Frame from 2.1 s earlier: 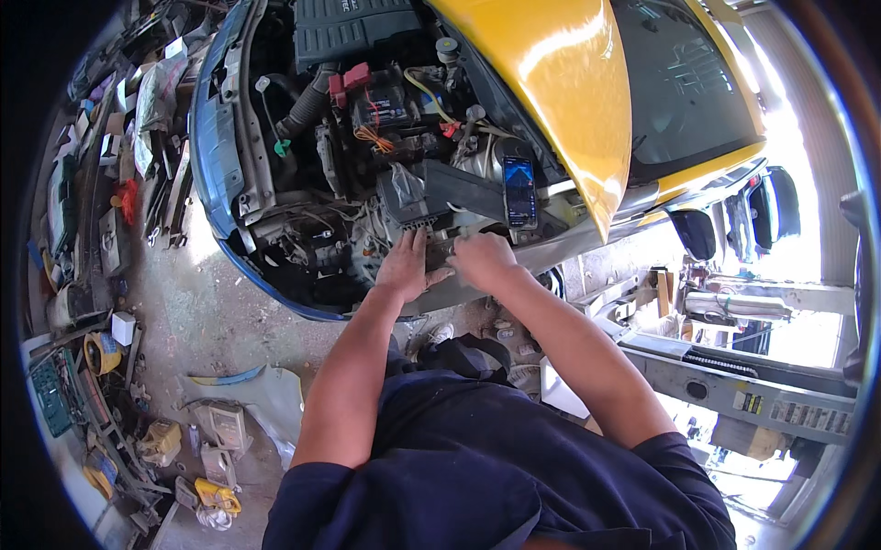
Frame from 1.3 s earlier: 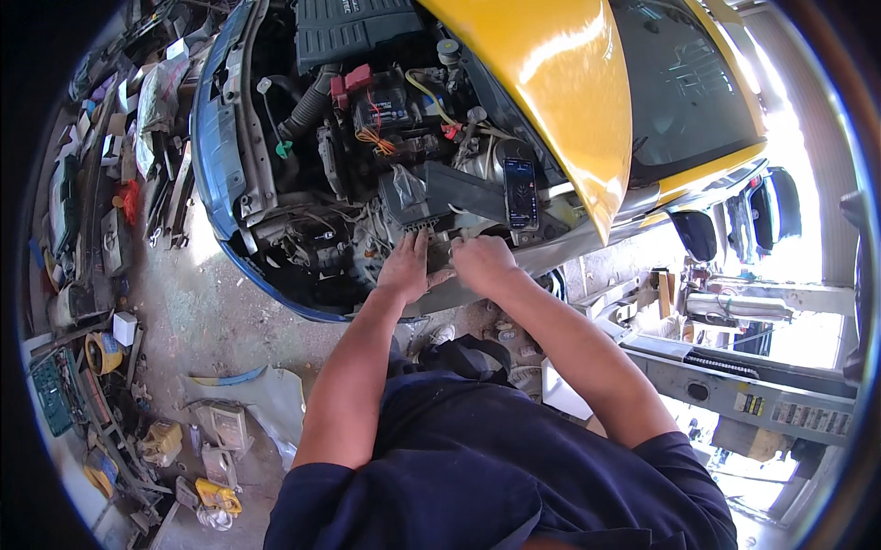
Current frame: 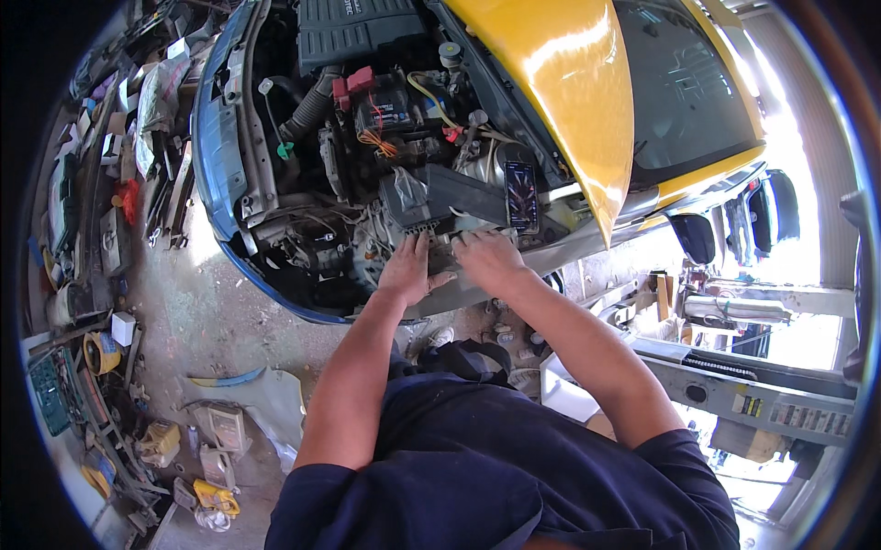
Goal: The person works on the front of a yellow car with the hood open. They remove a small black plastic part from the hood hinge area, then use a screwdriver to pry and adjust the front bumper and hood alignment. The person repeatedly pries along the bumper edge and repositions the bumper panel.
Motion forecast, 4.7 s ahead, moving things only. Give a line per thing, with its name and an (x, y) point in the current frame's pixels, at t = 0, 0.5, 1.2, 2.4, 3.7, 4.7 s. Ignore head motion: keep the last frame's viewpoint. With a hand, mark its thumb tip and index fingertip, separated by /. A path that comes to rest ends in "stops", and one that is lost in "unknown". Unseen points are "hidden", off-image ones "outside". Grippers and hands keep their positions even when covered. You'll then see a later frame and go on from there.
right hand: (452, 260)/(464, 246) (453, 267)/(469, 257) (447, 256)/(461, 270) (447, 267)/(462, 258) (448, 265)/(467, 253) (442, 252)/(460, 261)

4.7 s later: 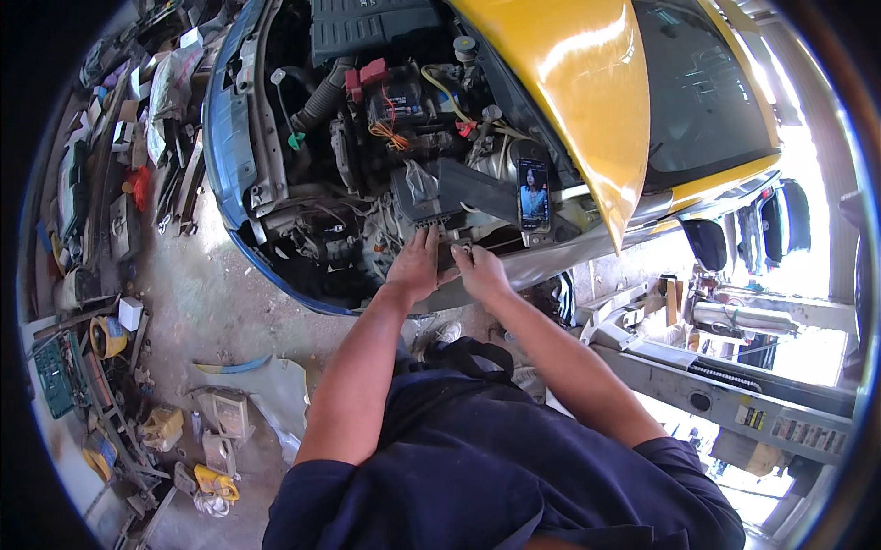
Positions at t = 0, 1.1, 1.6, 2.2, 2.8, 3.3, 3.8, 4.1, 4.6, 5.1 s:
metal ratchet wrench: (463, 253) (464, 250) (467, 252) (469, 254) (469, 248) (468, 248) (466, 251) (467, 268) (453, 283) (416, 252)
left hand: (455, 273)/(432, 225) (457, 274)/(433, 223) (459, 274)/(433, 223) (459, 276)/(434, 226) (460, 273)/(434, 225) (461, 274)/(434, 225) (458, 274)/(433, 224) (448, 263)/(423, 224) (453, 250)/(446, 256) (429, 254)/(415, 246)
right hand: (451, 247)/(469, 256) (457, 254)/(481, 254) (456, 246)/(461, 265) (455, 253)/(475, 264) (459, 255)/(480, 250) (458, 248)/(475, 259) (458, 246)/(460, 270) (469, 262)/(461, 275) (455, 319)/(459, 319) (516, 361)/(510, 369)

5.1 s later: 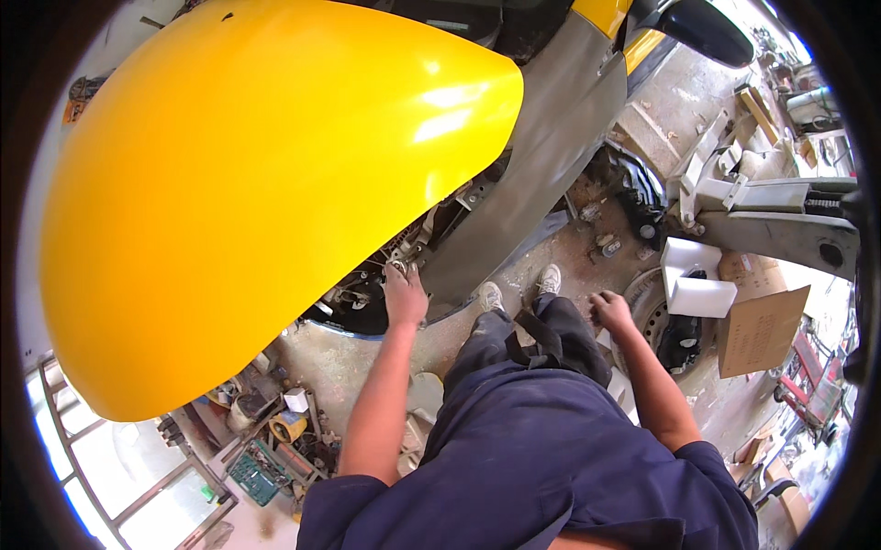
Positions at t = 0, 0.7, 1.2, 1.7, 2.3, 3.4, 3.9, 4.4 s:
metal ratchet wrench: (402, 269) (404, 255) (404, 248) (407, 286) (402, 247) (402, 243) (399, 285) (395, 245)
left hand: (412, 265)/(401, 264) (408, 248)/(401, 254) (417, 250)/(404, 250) (404, 234)/(410, 249) (409, 255)/(398, 248) (411, 245)/(399, 244) (409, 243)/(400, 239) (410, 243)/(395, 237)
right hand: (590, 295)/(591, 304) (585, 336)/(581, 343) (571, 355)/(566, 360) (568, 357)/(563, 362) (568, 368)/(562, 374) (568, 377)/(563, 383) (564, 361)/(557, 364) (568, 376)/(562, 380)

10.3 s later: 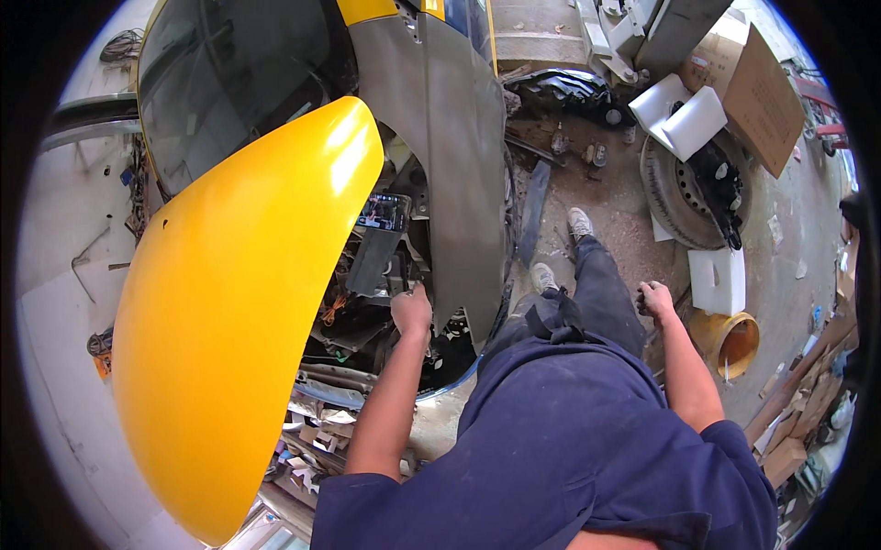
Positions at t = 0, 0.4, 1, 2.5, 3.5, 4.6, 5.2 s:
metal ratchet wrench: (412, 291) (415, 291) (415, 291) (415, 286) (419, 281) (453, 328) (540, 364)
left hand: (420, 282)/(419, 299) (425, 288)/(410, 297) (424, 284)/(413, 295) (423, 278)/(422, 292) (424, 276)/(420, 285) (454, 312)/(449, 314) (537, 354)/(536, 353)
right hand: (640, 282)/(637, 291) (636, 284)/(634, 294) (637, 286)/(636, 294) (648, 275)/(647, 284) (648, 266)/(648, 275) (514, 141)/(520, 138) (429, 183)/(429, 178)

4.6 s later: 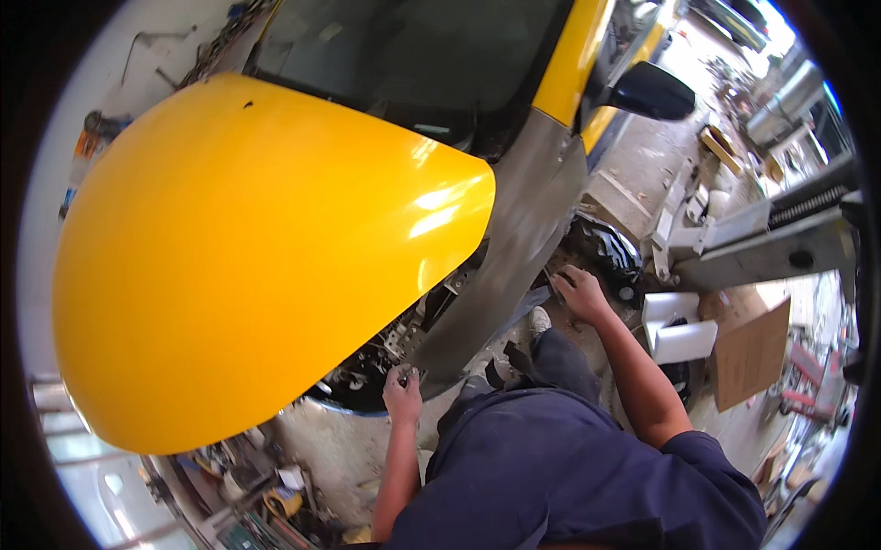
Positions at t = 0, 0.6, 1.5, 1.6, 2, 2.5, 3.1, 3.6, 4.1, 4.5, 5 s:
metal ratchet wrench: (405, 378) (446, 444) (514, 501) (507, 502) (480, 498) (497, 505) (480, 502) (485, 505) (479, 501) (466, 491) (438, 448)
left hand: (415, 368)/(409, 365) (450, 436)/(449, 434) (512, 493)/(514, 494) (504, 492)/(505, 493) (478, 489)/(480, 489) (497, 497)/(501, 498) (480, 494)/(483, 495) (485, 497)/(487, 498) (478, 493)/(482, 494) (469, 482)/(465, 483) (442, 444)/(438, 441)
right hand: (555, 280)/(560, 279) (479, 269)/(480, 263) (447, 169)/(438, 160) (448, 168)/(437, 159) (443, 170)/(436, 162) (440, 164)/(445, 157) (438, 164)/(446, 157) (439, 163)/(446, 155) (435, 190)/(435, 176) (469, 258)/(471, 247) (526, 314)/(522, 308)

